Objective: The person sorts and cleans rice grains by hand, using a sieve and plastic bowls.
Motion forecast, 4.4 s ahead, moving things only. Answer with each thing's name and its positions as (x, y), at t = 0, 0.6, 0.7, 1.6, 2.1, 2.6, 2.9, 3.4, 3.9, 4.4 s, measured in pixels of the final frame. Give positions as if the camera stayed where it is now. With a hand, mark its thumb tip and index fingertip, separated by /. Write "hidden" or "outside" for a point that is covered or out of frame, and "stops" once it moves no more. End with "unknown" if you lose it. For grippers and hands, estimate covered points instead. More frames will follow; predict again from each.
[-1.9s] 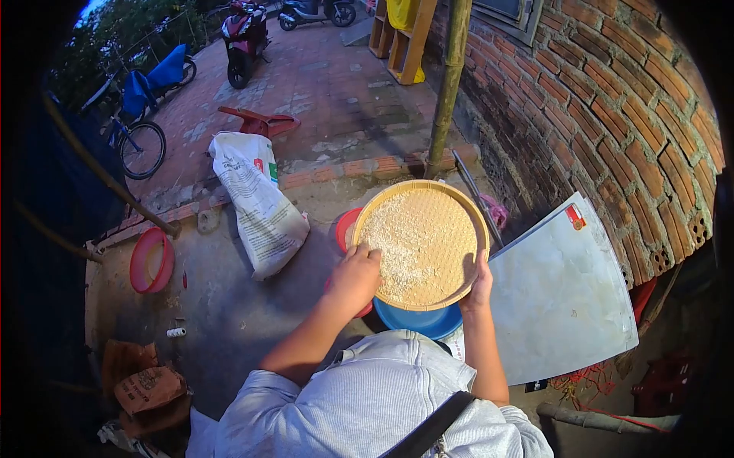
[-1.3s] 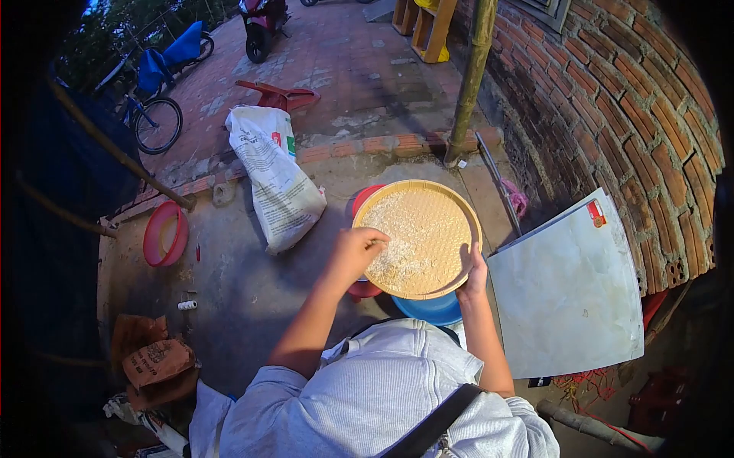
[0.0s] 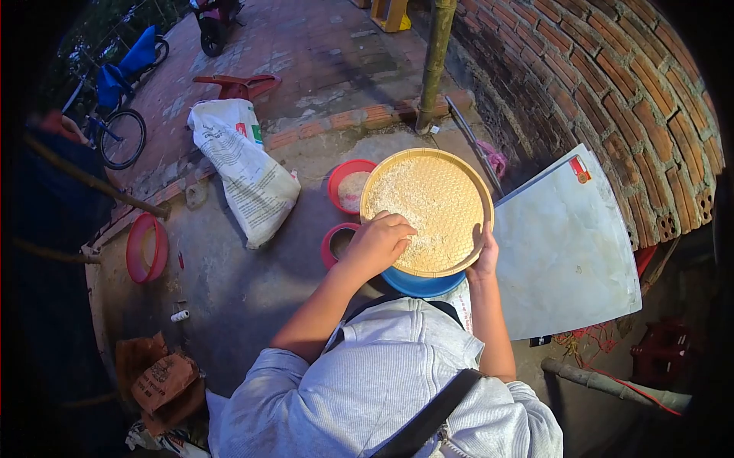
round woven bamboo sieve tray: (427, 212) (433, 215) (435, 215) (455, 221) (477, 223) (471, 228) (462, 226) (452, 222) (443, 223) (444, 218)
left hand: (406, 240)/(412, 232) (438, 261)/(451, 248) (434, 262)/(446, 250) (395, 221)/(400, 217) (363, 253)/(363, 211) (424, 212)/(428, 206) (413, 199)/(419, 198) (404, 195)/(412, 193) (396, 197)/(403, 197) (396, 195)/(402, 194)
right hand: (489, 222)/(470, 212) (495, 226)/(474, 217) (496, 227)/(477, 217) (509, 235)/(493, 224) (528, 244)/(513, 233) (524, 241)/(510, 237) (509, 242)/(502, 237) (499, 240)/(497, 235) stops

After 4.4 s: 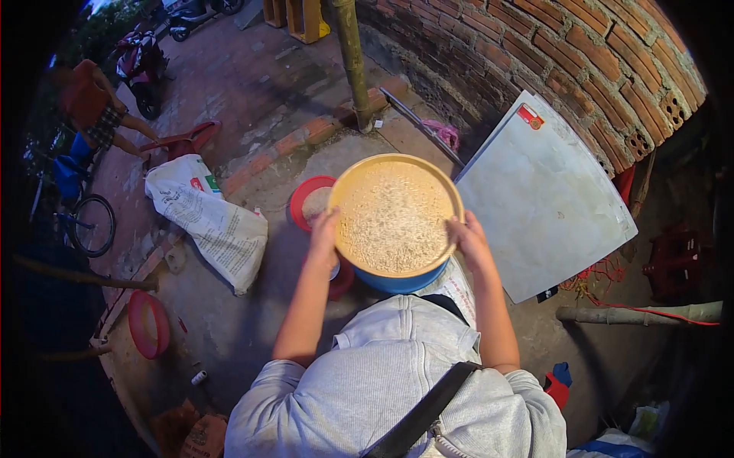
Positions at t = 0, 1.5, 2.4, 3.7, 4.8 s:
round woven bamboo sieve tray: (396, 215) (448, 199) (427, 211) (399, 214) (322, 231)
left hand: (341, 209)/(348, 205) outside (373, 217)/(375, 209) (346, 227)/(350, 218) (284, 265)/(287, 257)
right hand: (453, 217)/(451, 214) (506, 205)/(503, 200) (493, 206)/(489, 199) (433, 260)/(424, 253) (343, 287)/(335, 284)

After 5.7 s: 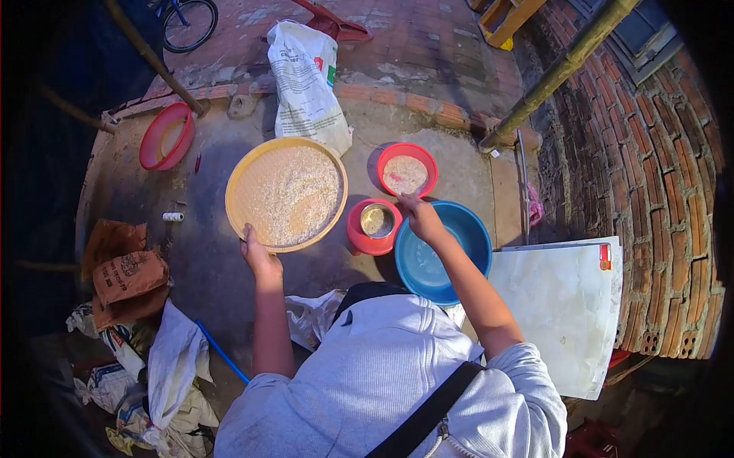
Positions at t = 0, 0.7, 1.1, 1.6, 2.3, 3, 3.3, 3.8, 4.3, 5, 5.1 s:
round woven bamboo sieve tray: (287, 195) (445, 212) (492, 236) (518, 256) (501, 259) (502, 259) (501, 257) (498, 252) (515, 249) (522, 240) (519, 243)
left hand: (248, 224)/(249, 219) (386, 200)/(389, 195) (460, 201)/(468, 179) (515, 307)/(531, 295) (493, 267)/(497, 264) (404, 204)/(405, 197) (417, 210)/(414, 202) (513, 333)/(514, 331) (560, 338)/(582, 322) (515, 273)/(543, 251) (518, 275)/(545, 254)
right hand: (403, 208)/(398, 195) (510, 229)/(489, 218) (539, 269)/(526, 253) (549, 292)/(539, 274) (537, 289)/(525, 274) (536, 290)/(526, 276) (535, 288)/(525, 275) (532, 286)/(522, 272) (551, 285)/(540, 268) (564, 285)/(555, 264) (562, 286)/(553, 266)

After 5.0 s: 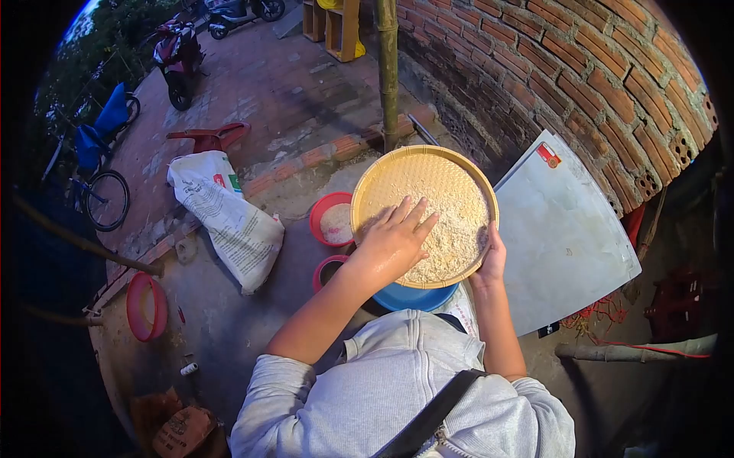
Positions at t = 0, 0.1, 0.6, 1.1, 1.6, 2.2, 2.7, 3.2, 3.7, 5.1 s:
round woven bamboo sieve tray: (424, 216) (423, 220) (434, 226) (427, 231) (431, 230) (423, 233) (416, 237) (394, 233) (394, 235) (240, 303)
left hand: (424, 251)/(434, 215) (430, 251)/(441, 215) (443, 274)/(450, 259) (429, 240)/(433, 233) (443, 276)/(446, 270) (337, 244)/(336, 240) (345, 247)/(318, 229) (344, 241)/(345, 232) (343, 243)/(346, 234) (224, 338)/(222, 333)
right hand: (494, 221)/(474, 210) (493, 223)/(473, 213) (498, 232)/(479, 222) (486, 233)/(469, 226) (488, 234)/(470, 226) (477, 236)/(461, 231) (471, 239)/(456, 233) (462, 221)/(470, 210) (438, 250)/(437, 232) (348, 258)/(340, 254)

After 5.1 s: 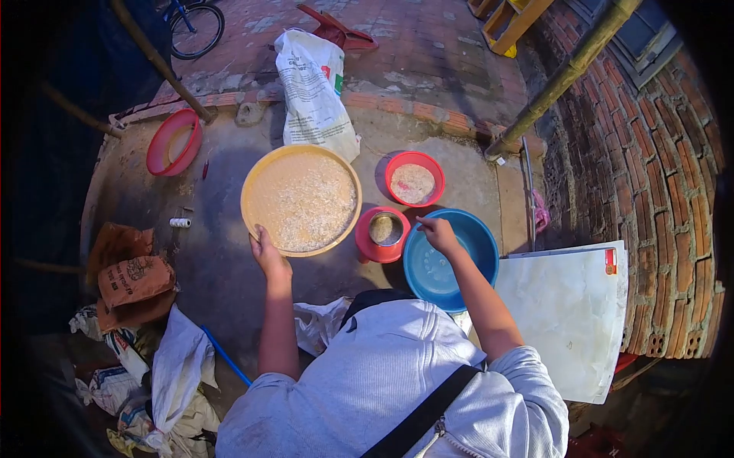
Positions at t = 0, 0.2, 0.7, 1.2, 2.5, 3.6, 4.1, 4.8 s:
round woven bamboo sieve tray: (300, 200) (358, 203) (482, 234) (501, 240) (502, 252) (496, 247) (494, 244) (481, 245)
left hand: (261, 226)/(260, 218) (307, 215)/(309, 208) (442, 208)/(439, 191) (500, 275)/(508, 258) (402, 218)/(401, 204) (506, 287)/(513, 287) (504, 300)/(511, 299) (474, 258)/(481, 258)
right hand: (424, 226)/(418, 217) (447, 221)/(435, 219) (532, 259)/(517, 249) (542, 277)/(531, 263) (537, 290)/(525, 275) (540, 278)/(527, 266) (541, 274)/(528, 262) (529, 271)/(513, 260)

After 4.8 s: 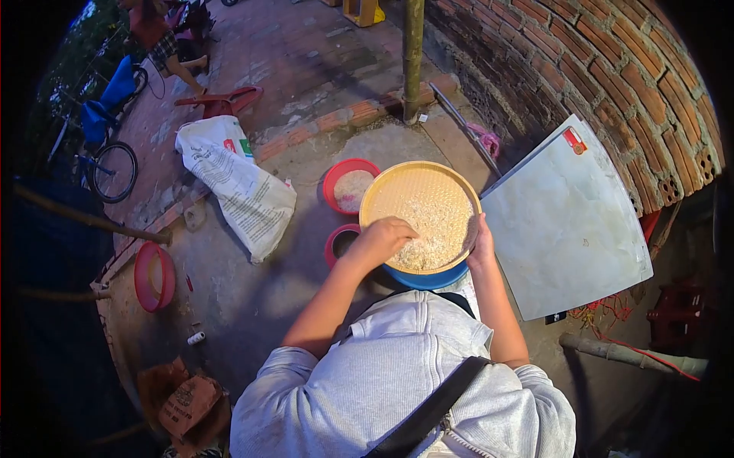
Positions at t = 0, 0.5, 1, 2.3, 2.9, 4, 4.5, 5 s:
round woven bamboo sieve tray: (421, 218) (443, 215) (456, 216) (432, 225) (397, 224) (269, 264) (410, 213) (459, 219)
left hand: (407, 240)/(414, 235) (344, 237)/(340, 217) (410, 224)/(408, 211) (378, 225)/(382, 216) (344, 231)/(350, 224) (240, 300)/(241, 291) (352, 208)/(332, 186) (470, 280)/(486, 273)
right hand: (482, 211)/(463, 210) (502, 221)/(483, 215) (518, 211)/(497, 209) (412, 264)/(404, 248) (404, 271)/(398, 264) (335, 237)/(332, 232) (474, 205)/(455, 203) (519, 227)/(505, 222)

